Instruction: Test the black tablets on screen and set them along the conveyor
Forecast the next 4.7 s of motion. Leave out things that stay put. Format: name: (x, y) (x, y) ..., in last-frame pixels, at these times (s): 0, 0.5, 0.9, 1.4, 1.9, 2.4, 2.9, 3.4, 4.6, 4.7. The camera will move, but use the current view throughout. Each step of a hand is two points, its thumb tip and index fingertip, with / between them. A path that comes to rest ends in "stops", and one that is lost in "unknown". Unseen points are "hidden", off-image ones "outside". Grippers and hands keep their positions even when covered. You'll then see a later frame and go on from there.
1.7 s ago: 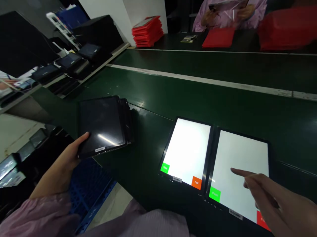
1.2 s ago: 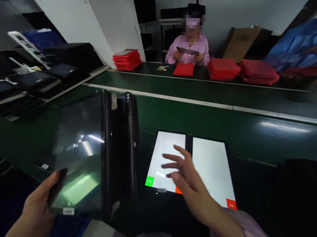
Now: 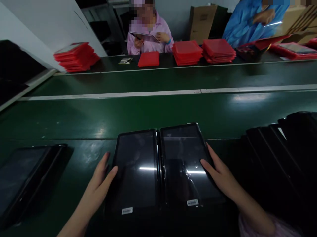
black tablet: (188, 165) (186, 167) (184, 169) (185, 167) (186, 164) (180, 162) stops
left hand: (114, 164)/(107, 152) (152, 141)/(146, 128) (155, 134)/(151, 128) (130, 133)/(127, 126) (111, 153)/(119, 146) (123, 160)/(118, 144) (113, 147)/(113, 140) (116, 187)/(113, 166) unknown
right hand: (201, 156)/(202, 141) (195, 145)/(196, 131) (196, 145)/(197, 133) (201, 145)/(200, 132) (206, 146)/(200, 134) (211, 151)/(205, 146) (194, 172)/(199, 180) (202, 211)/(213, 232) (182, 210)/(185, 224) (175, 211)/(175, 215)

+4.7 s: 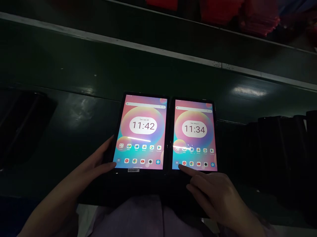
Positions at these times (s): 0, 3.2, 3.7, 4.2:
left hand: (118, 158)/(114, 136) (111, 111)/(119, 109) unknown
right hand: (191, 179)/(183, 180) (192, 144)/(180, 139) (218, 130)/(207, 130) (212, 130)/(202, 130)

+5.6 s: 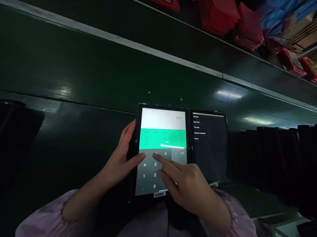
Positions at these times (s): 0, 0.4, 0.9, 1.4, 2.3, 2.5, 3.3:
left hand: (144, 149)/(135, 119) (142, 146)/(135, 120) (137, 140)/(134, 121) (138, 125)/(136, 113) (146, 121)/(142, 106) (145, 121)/(141, 105) (146, 124)/(139, 104)
right hand: (164, 169)/(155, 164) (186, 150)/(176, 140) (184, 151)/(174, 139) (216, 137)/(203, 137) (221, 140)/(208, 144) (212, 144)/(198, 142) (229, 131)/(224, 141)

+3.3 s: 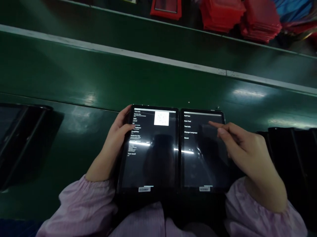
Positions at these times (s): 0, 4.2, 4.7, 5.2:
black tablet: (10, 135) (75, 213) (104, 203) (129, 159)
black tablet: (34, 135) (124, 183) (185, 173) (236, 164)
left hand: (136, 122)/(133, 104) (9, 225)/(56, 207) (64, 206)/(97, 198) (93, 128)/(124, 144)

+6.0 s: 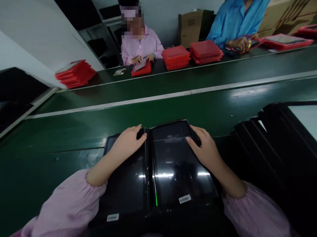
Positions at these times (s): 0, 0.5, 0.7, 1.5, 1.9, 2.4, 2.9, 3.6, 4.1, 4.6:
black tablet: (124, 178) (125, 179) (125, 177) (126, 173) (126, 171) stops
black tablet: (182, 165) (179, 166) (181, 165) (182, 160) (174, 159) stops
left hand: (144, 132)/(141, 124) (145, 133)/(140, 126) (135, 133)/(132, 121) (106, 163)/(110, 151) (103, 161)/(105, 151) (118, 150)/(109, 136) (93, 167)/(80, 155) (109, 183)/(98, 156) (118, 196)/(105, 162) (105, 188)/(89, 160)
right hand: (187, 136)/(186, 125) (186, 134)/(186, 124) (194, 135)/(193, 126) (197, 151)/(192, 134) (155, 167)/(159, 167) (186, 158)/(198, 168) (183, 169)/(187, 172) (188, 236)/(173, 190) (186, 207)/(179, 176) (185, 227)/(173, 196)

